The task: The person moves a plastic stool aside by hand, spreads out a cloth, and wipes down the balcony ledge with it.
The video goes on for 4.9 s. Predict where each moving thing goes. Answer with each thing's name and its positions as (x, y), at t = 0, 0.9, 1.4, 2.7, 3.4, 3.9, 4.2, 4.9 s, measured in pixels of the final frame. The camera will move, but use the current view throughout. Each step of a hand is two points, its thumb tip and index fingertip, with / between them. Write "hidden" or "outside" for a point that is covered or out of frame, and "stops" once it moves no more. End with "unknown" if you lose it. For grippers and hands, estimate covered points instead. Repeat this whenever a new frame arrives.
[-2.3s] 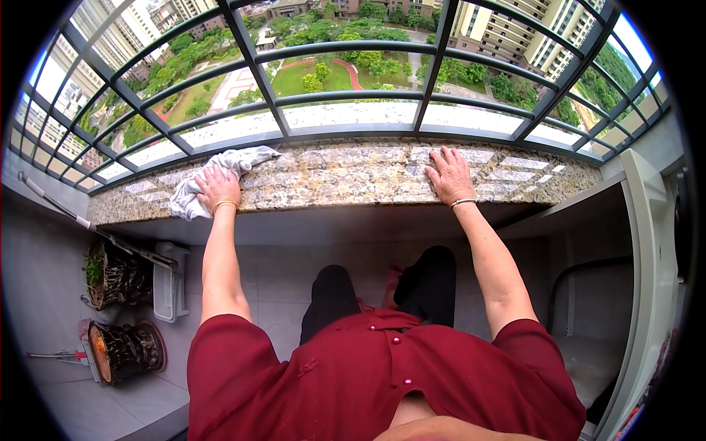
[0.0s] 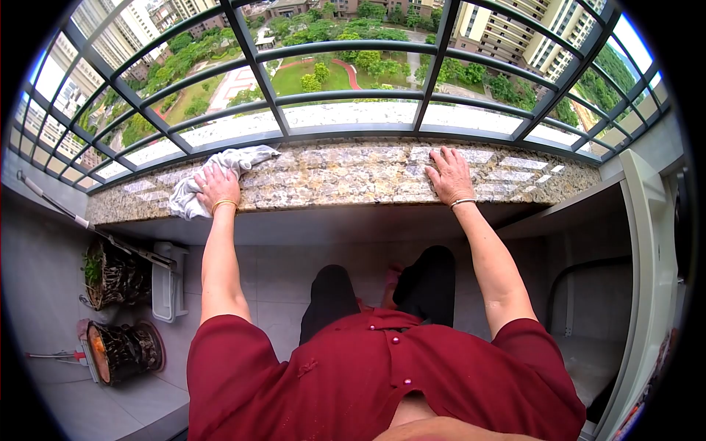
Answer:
white cloth: (216, 178) hidden hidden (216, 178) (216, 179) (216, 178) (222, 178) (334, 174)

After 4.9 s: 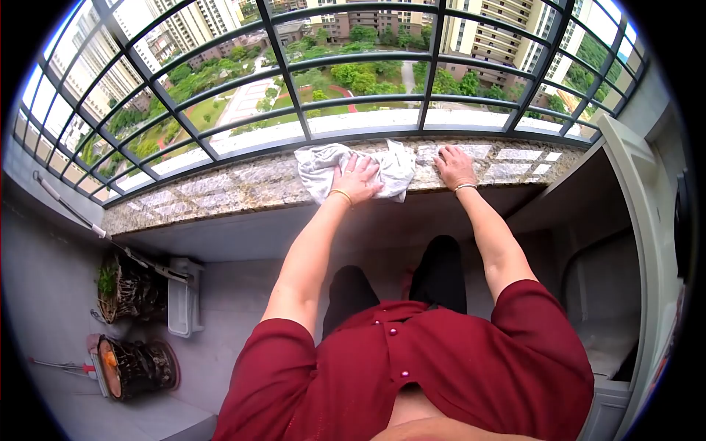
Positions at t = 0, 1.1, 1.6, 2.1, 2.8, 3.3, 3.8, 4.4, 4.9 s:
left hand: (379, 186)/(375, 165) (276, 168)/(254, 170) unknown
right hand: (436, 159)/(441, 151) (437, 158)/(443, 151) (437, 159)/(443, 152) (435, 156)/(438, 147) (572, 351)/(528, 306) (607, 346)/(591, 374) (552, 278)/(561, 196) (498, 283)/outside (473, 331)/(454, 224)

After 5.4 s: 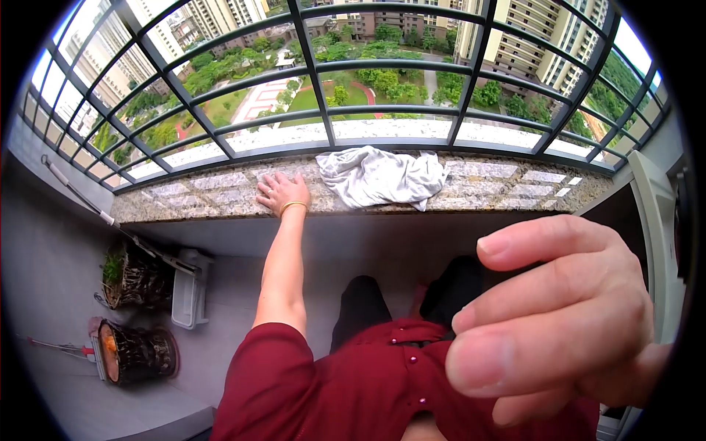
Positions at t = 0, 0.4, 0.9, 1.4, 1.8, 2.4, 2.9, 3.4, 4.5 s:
white cloth: (382, 178) (382, 178) (379, 175) (389, 178) (512, 183) (437, 189) (489, 181) (369, 180) (382, 169)
left hand: (298, 174)/(274, 172) (298, 174)/(275, 172) (297, 176)/(273, 172) (295, 175)/(273, 174) (294, 175)/(273, 175) (293, 174)/(271, 173) (293, 173)/(273, 168) (294, 168)/(270, 162) (370, 171)/(360, 151)
right hand: (485, 424)/(625, 358) (492, 379)/(498, 334) (386, 192)/(382, 166) (393, 198)/(390, 181) (510, 188)/(514, 179) (420, 205)/(420, 197) (471, 187)/(475, 172) (346, 203)/(340, 181) (385, 177)/(387, 157)

